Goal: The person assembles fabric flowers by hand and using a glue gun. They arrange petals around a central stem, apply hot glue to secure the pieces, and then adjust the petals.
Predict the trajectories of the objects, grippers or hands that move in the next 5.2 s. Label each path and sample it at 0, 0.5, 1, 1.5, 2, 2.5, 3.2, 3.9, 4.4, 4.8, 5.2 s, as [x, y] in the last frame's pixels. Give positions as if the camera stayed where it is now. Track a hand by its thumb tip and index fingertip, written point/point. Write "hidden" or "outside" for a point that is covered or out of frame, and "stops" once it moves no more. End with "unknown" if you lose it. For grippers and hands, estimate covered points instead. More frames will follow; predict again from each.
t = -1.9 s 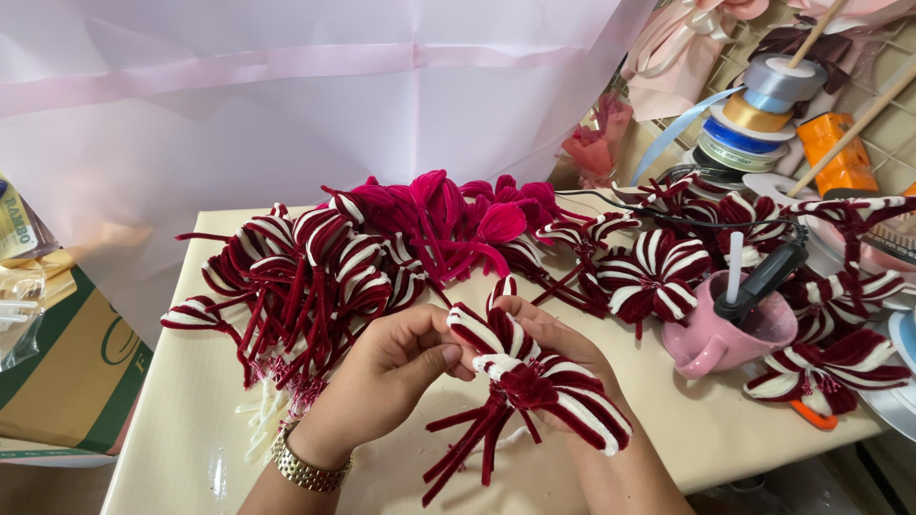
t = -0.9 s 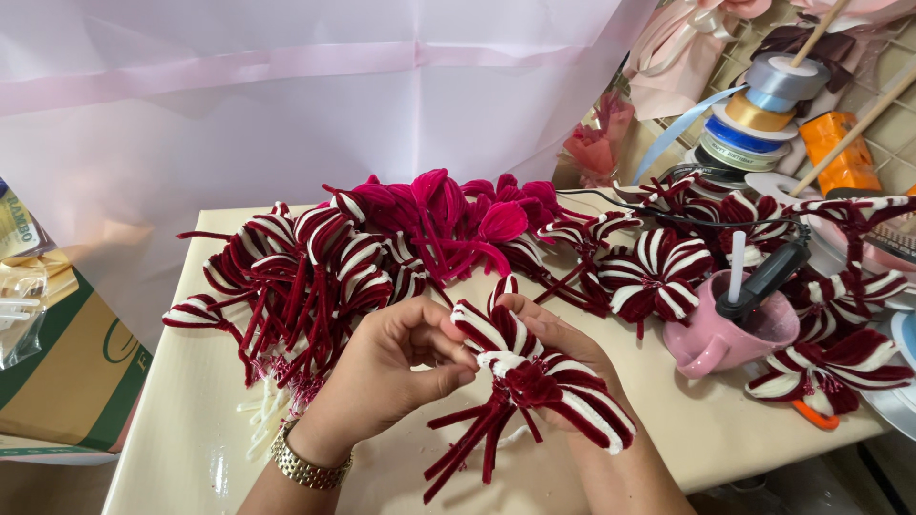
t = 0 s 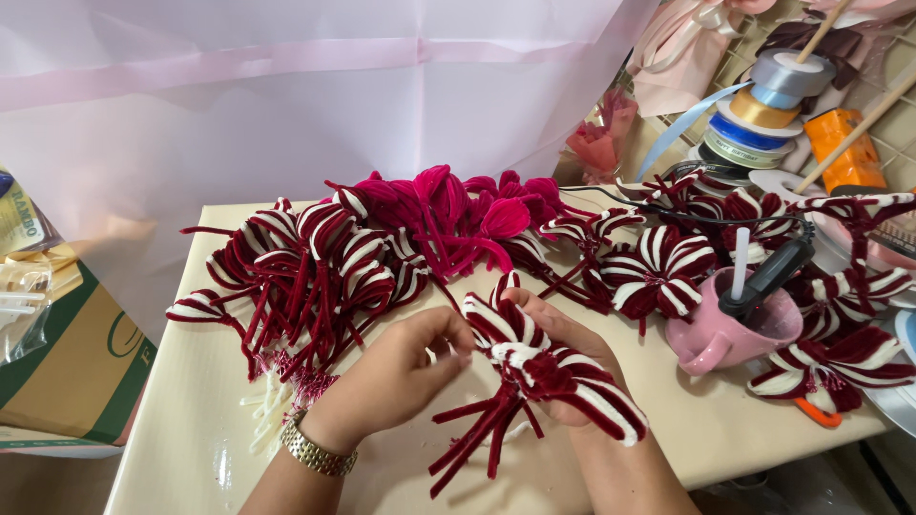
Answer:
burgundy and white striped pipe-cleaner flower: [535, 370] [566, 365] [563, 365] [552, 366] [536, 377] [528, 386] [533, 387] stops
left hand: [460, 356]/[462, 358] [494, 428]/[496, 433] [340, 359]/[377, 343] [454, 358]/[471, 357] [444, 363]/[467, 360] [457, 356]/[476, 361] [457, 357]/[439, 365] [444, 357]/[444, 364] [440, 364]/[441, 364] [448, 361]/[442, 365] [479, 358]/[452, 374]
right hand: [532, 311]/[506, 295] [554, 307]/[529, 285] [556, 306]/[528, 285] [551, 306]/[522, 290] [532, 314]/[508, 294] [526, 319]/[502, 300] [533, 320]/[506, 298] stops

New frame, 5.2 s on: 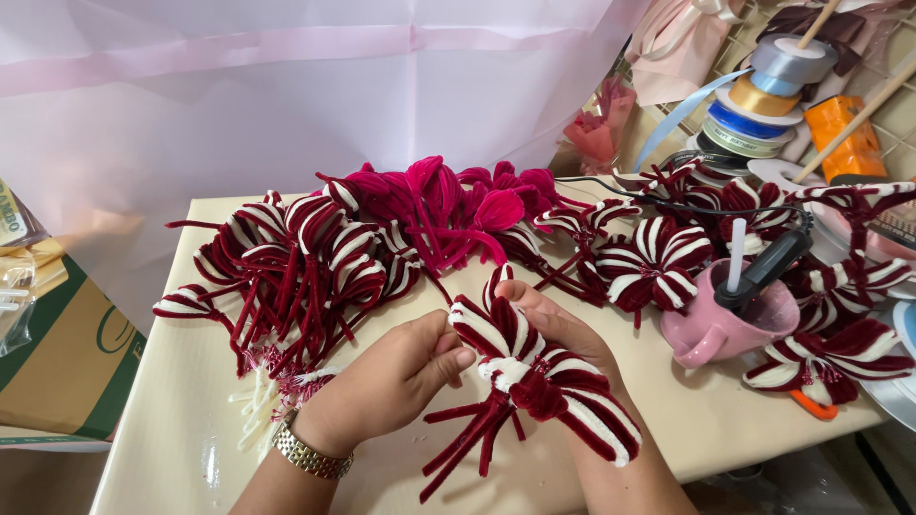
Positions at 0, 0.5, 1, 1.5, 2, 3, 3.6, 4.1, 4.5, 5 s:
left hand: [471, 352]/[444, 368] [457, 342]/[446, 356] [452, 347]/[452, 354] [477, 360]/[445, 367] [466, 347]/[461, 362] [450, 333]/[439, 333] [451, 328]/[444, 344] [434, 332]/[435, 340] [438, 334]/[433, 345] [449, 340]/[433, 345]

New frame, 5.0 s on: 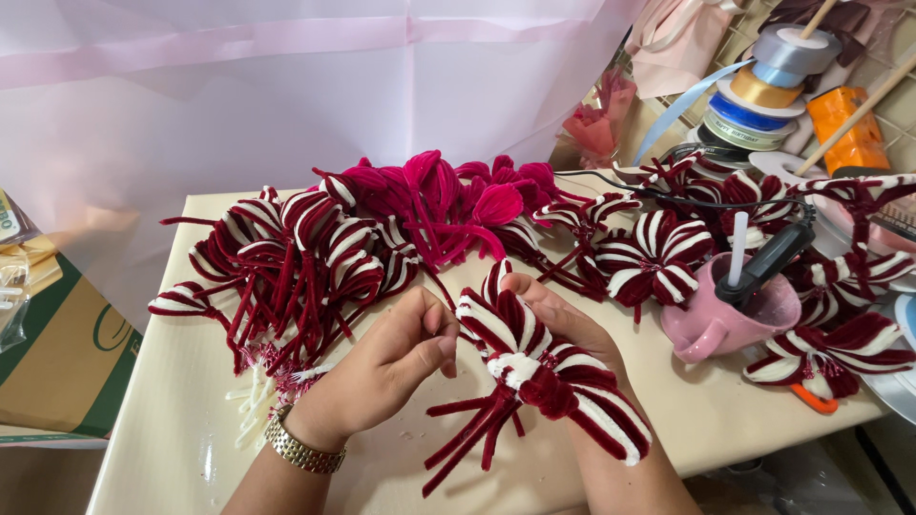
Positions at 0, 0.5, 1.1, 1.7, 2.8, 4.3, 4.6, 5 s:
left hand: [447, 337]/[431, 342] [460, 336]/[448, 356] [471, 353]/[446, 353] [458, 340]/[456, 343] [450, 325]/[443, 334] [458, 339]/[456, 336] [465, 341]/[452, 339] [459, 348]/[449, 346]

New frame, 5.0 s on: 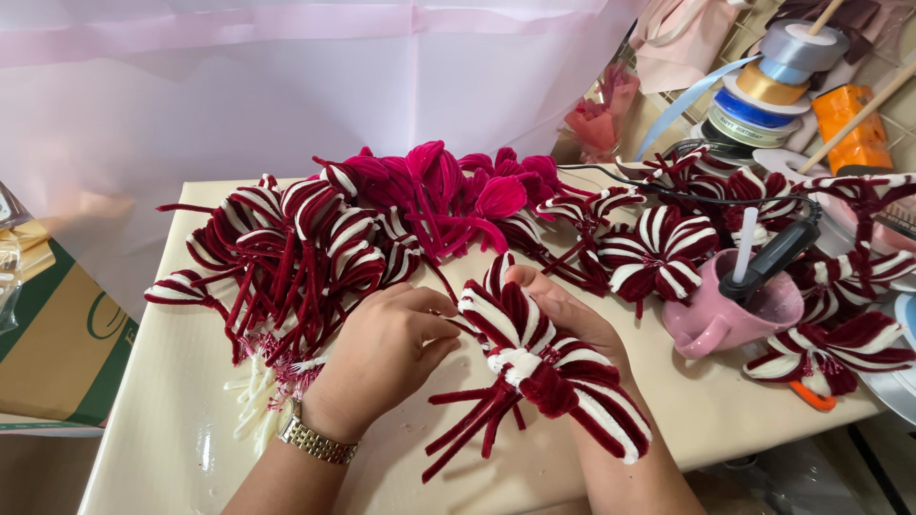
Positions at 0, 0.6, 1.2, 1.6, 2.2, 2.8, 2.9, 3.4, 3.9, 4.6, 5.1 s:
left hand: [463, 342]/[452, 340] [434, 330]/[421, 339] [439, 331]/[425, 338] [441, 337]/[423, 342] [451, 346]/[426, 342] [438, 337]/[417, 344] [441, 338]/[420, 342] [441, 340]/[425, 341] [446, 343]/[427, 340] [435, 332]/[431, 339] [436, 328]/[430, 340]

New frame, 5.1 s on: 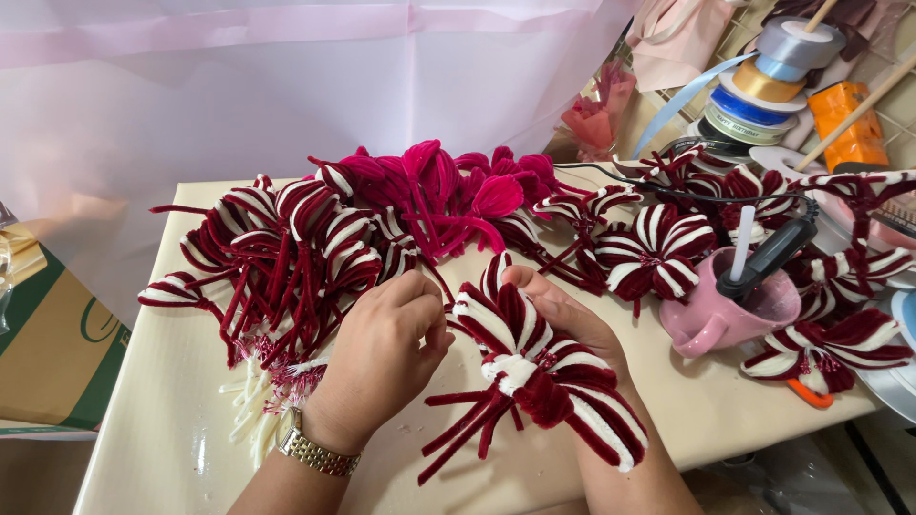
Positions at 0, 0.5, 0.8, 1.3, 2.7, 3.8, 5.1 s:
burgundy and white striped pipe-cleaner flower: [530, 386] [529, 388] [528, 387] [527, 386] [527, 388] [470, 389] [469, 344]
left hand: [433, 327]/[428, 339] [451, 337]/[432, 337] [462, 353]/[432, 344] [434, 329]/[450, 343] [438, 346]/[458, 358] [430, 298]/[469, 326] [456, 330]/[449, 324]
right hand: [536, 303]/[506, 278] [535, 302]/[506, 278] [533, 301]/[505, 277] [533, 301]/[503, 278] [535, 302]/[506, 279] [515, 325]/[504, 287] [500, 328]/[504, 277]

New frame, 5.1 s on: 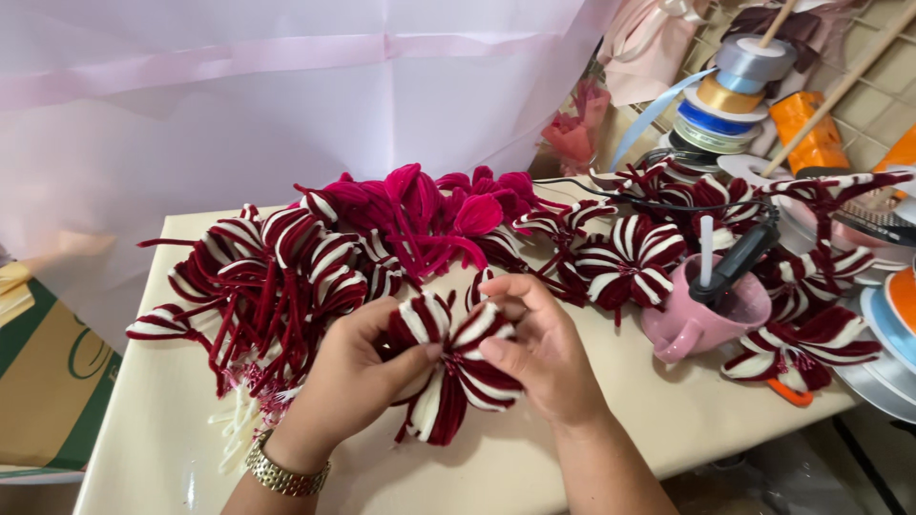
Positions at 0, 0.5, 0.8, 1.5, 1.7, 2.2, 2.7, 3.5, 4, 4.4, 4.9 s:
burgundy and white striped pipe-cleaner flower: [451, 360] [451, 355] [460, 346] [457, 348] [456, 349] [452, 334] [446, 324] [449, 329] [461, 312] [450, 332] [450, 342]
left hand: [438, 347]/[431, 341] [435, 353]/[444, 338] [424, 360]/[447, 345] [424, 353]/[441, 352] [424, 355]/[441, 355] [416, 343]/[440, 334] [421, 343]/[439, 327] [335, 287]/[351, 300] [445, 361]/[443, 304] [424, 342]/[443, 338] [427, 350]/[444, 356]
right hand: [479, 343]/[481, 293] [471, 346]/[474, 300] [482, 363]/[485, 344] [481, 384]/[480, 365] [477, 386]/[475, 366] [469, 362]/[468, 346] [468, 351]/[466, 330] [482, 349]/[484, 334] [479, 340]/[486, 321] [477, 330]/[460, 300] [613, 214]/[603, 238]

